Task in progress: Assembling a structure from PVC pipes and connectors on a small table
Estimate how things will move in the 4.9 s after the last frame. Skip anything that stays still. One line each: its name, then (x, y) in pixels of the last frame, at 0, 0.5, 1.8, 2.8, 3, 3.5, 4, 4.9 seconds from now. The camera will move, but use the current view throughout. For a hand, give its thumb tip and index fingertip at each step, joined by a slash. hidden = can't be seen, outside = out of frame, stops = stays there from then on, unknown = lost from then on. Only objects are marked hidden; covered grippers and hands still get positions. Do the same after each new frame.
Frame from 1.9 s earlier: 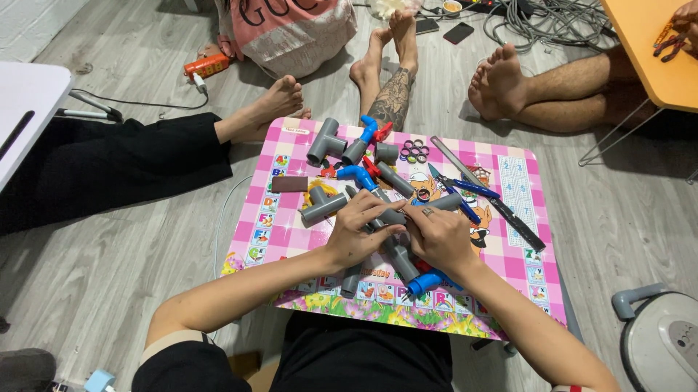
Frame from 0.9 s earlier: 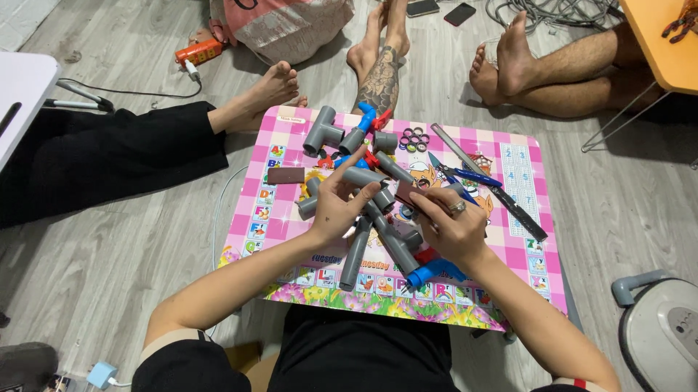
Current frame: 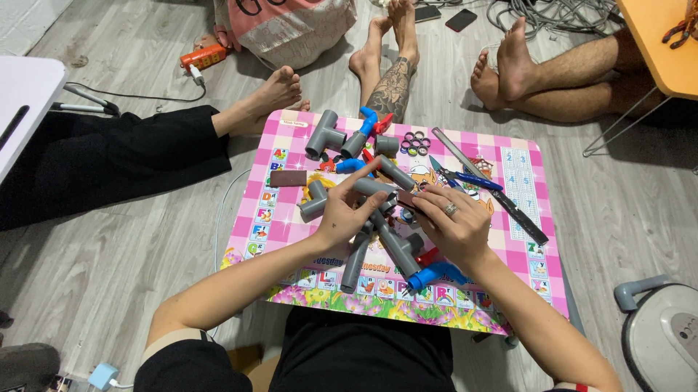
short gray cut PVC pipe piece: (374, 192) (380, 198) (384, 202) (388, 204) (389, 207) (391, 206) (401, 207) (401, 212)
brown sandpaper piece: (407, 199) (409, 200) (408, 205) (407, 211) (407, 214) (406, 222) (408, 228) (415, 230)
left hand: (386, 194)/(379, 156) (394, 202)/(391, 167) (397, 209)/(395, 181) (397, 210)/(400, 193) (398, 216)/(399, 196) (397, 219)/(395, 191) (397, 216)/(397, 184) (397, 229)/(402, 186)
right hand: (414, 206)/(412, 200) (421, 210)/(411, 199) (408, 215)/(411, 209) (407, 215)/(410, 210) (409, 217)/(410, 215) (415, 227)/(413, 224) (416, 233)/(413, 229) (420, 223)/(415, 223)

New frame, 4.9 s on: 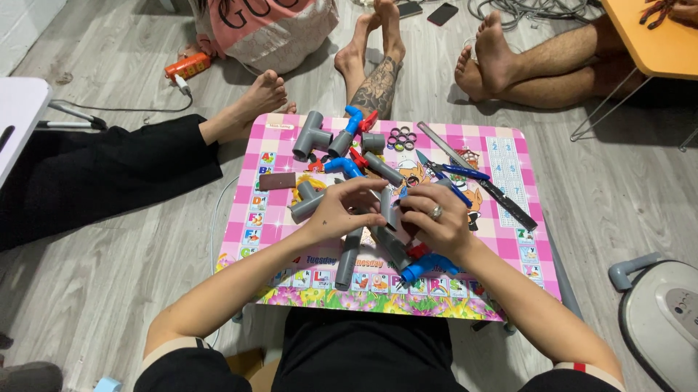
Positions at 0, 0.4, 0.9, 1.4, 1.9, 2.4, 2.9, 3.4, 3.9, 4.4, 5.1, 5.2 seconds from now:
short gray cut PVC pipe piece: (388, 207) (390, 201) (377, 191) (384, 198) (385, 203) (382, 194) stops
brown sandpaper piece: (402, 223) (406, 217) (403, 186) (404, 194) (405, 198) (402, 200) (405, 192) (404, 193) (388, 218) (387, 224) stops
left hand: (386, 223)/(388, 181) (391, 230)/(399, 206) (383, 211)/(386, 197) (386, 217)/(389, 212) (386, 216)/(391, 212) (384, 211)/(392, 197) (384, 213)/(389, 196) (385, 213)/(388, 186) (383, 211)/(370, 158) (381, 213)/(359, 153) stops
right hand: (407, 216)/(402, 216) (402, 214)/(397, 216) (392, 210)/(402, 179) (386, 215)/(394, 190) (387, 215)/(396, 190) (382, 222)/(392, 194) (389, 214)/(403, 181) (384, 221)/(405, 178) (374, 236)/(384, 196) (374, 244)/(383, 201) (372, 245)/(375, 199) (373, 246)/(374, 199)

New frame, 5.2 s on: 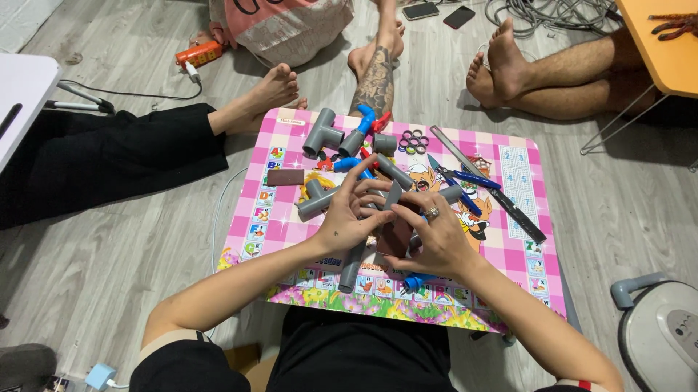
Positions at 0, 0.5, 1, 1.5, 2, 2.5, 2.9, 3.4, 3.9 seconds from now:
brown sandpaper piece: (396, 231) (394, 228) (392, 226) (392, 226) (404, 206) (410, 203) (408, 205) (404, 209) (397, 215)
left hand: (390, 215)/(371, 155) (390, 209)/(376, 154) (387, 206)/(374, 155) (387, 205)/(374, 156) (391, 212)/(387, 169) (393, 212)/(388, 173) (389, 207)/(382, 167) (391, 210)/(387, 170) (387, 209)/(384, 173)
right hand: (382, 251)/(388, 204) (382, 247)/(392, 200) (381, 245)/(393, 198) (381, 248)/(391, 202) (387, 236)/(409, 183) (394, 230)/(419, 173) (392, 235)/(414, 174) (387, 234)/(403, 188) (385, 242)/(398, 212)

